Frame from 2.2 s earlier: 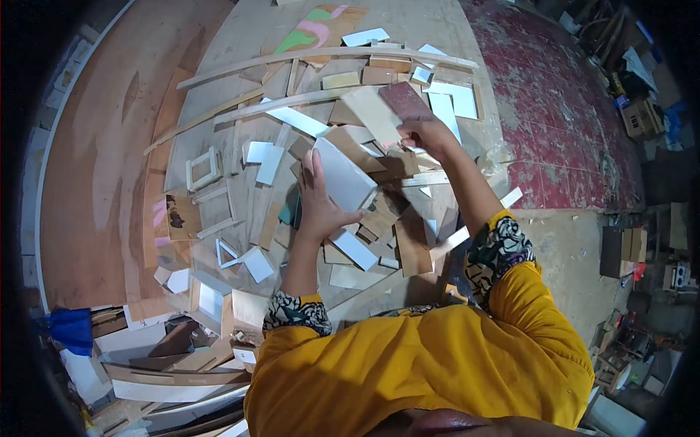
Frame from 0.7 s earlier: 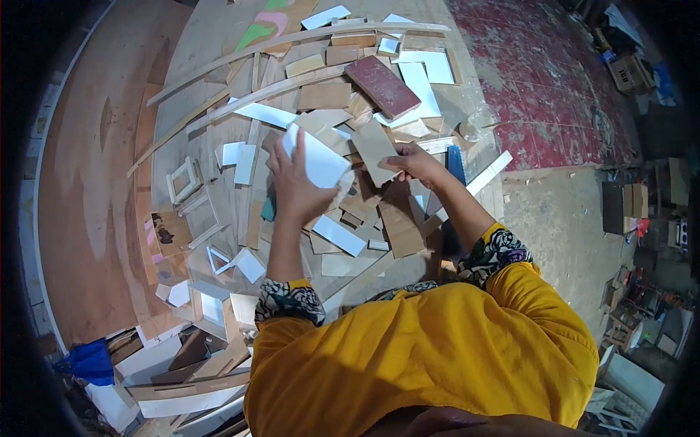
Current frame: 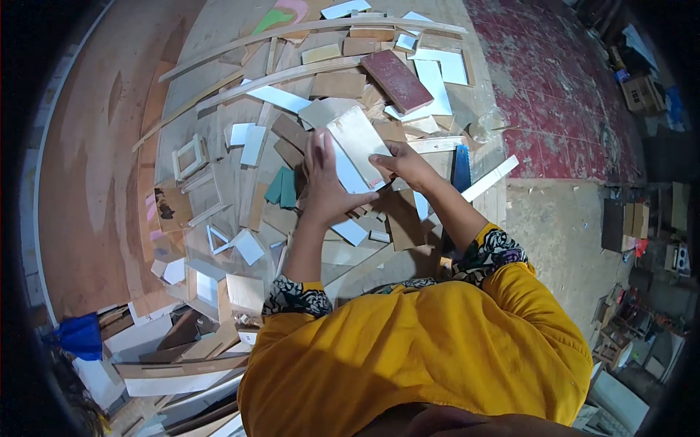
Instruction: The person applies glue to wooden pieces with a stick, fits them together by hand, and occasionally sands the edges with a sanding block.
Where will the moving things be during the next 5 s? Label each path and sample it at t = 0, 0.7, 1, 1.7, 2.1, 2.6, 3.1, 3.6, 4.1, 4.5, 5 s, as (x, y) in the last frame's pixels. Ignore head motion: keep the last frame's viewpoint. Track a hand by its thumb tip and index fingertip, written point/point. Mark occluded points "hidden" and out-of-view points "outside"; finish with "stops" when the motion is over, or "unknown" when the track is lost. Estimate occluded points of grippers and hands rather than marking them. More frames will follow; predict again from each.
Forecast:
white rectangular board: (348, 173) (336, 201) (299, 140) (297, 124) stops
light plywood rectangle: (362, 145) (379, 161) (424, 177) (411, 210) (390, 250) (366, 295) (368, 310) (397, 299) (411, 288) (405, 298) (368, 308)
left hand: (369, 195)/(329, 131) (326, 200)/(321, 188) (292, 140)/(286, 131) (392, 256)/(394, 249) (392, 277)/(375, 256) (387, 303)/(382, 283) (374, 314)/(378, 284) (416, 316)/(414, 286) (427, 305)/(430, 275) (425, 305)/(423, 276) (388, 309)/(377, 282)
right hand: (370, 159)/(367, 156) (404, 178)/(401, 176) (442, 191)/(444, 191) (425, 228)/(428, 221) (416, 269)/(411, 256) (398, 324)/(389, 307) (412, 321)/(404, 314) (430, 301)/(430, 301) (446, 293)/(448, 295) (448, 273)/(453, 272) (448, 277)/(452, 271)

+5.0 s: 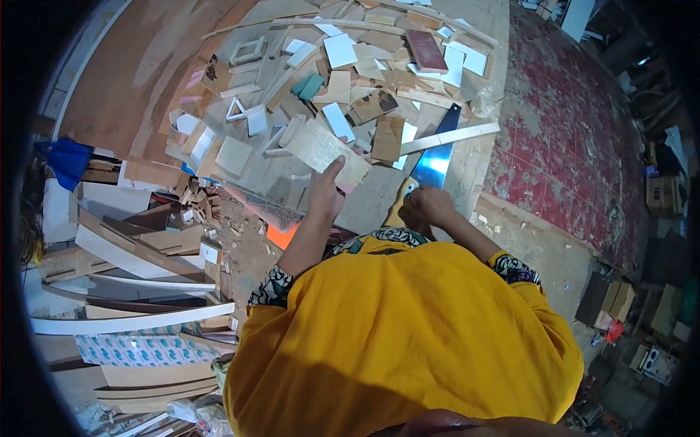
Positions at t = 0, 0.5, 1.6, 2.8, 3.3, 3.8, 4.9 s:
light plywood rectangle: (327, 155) (336, 117) (371, 117) (264, 161) (272, 155) (268, 163) (293, 100)
long flat wooden strip: (402, 149) (402, 149) (402, 149) (402, 149) (402, 149) (396, 147) (365, 73)
left hand: (343, 158)/(344, 141) (346, 120)/(358, 107) (370, 132)/(361, 92) (256, 132)/(266, 130) (265, 136)/(272, 129) (261, 141)/(270, 139) (287, 92)/(291, 86)
right hand: (411, 205)/(417, 203) (372, 154)/(370, 156) (379, 105)/(382, 105) (400, 196)/(410, 177) (378, 161)/(385, 134) (414, 162)/(416, 140) (389, 104)/(396, 95)

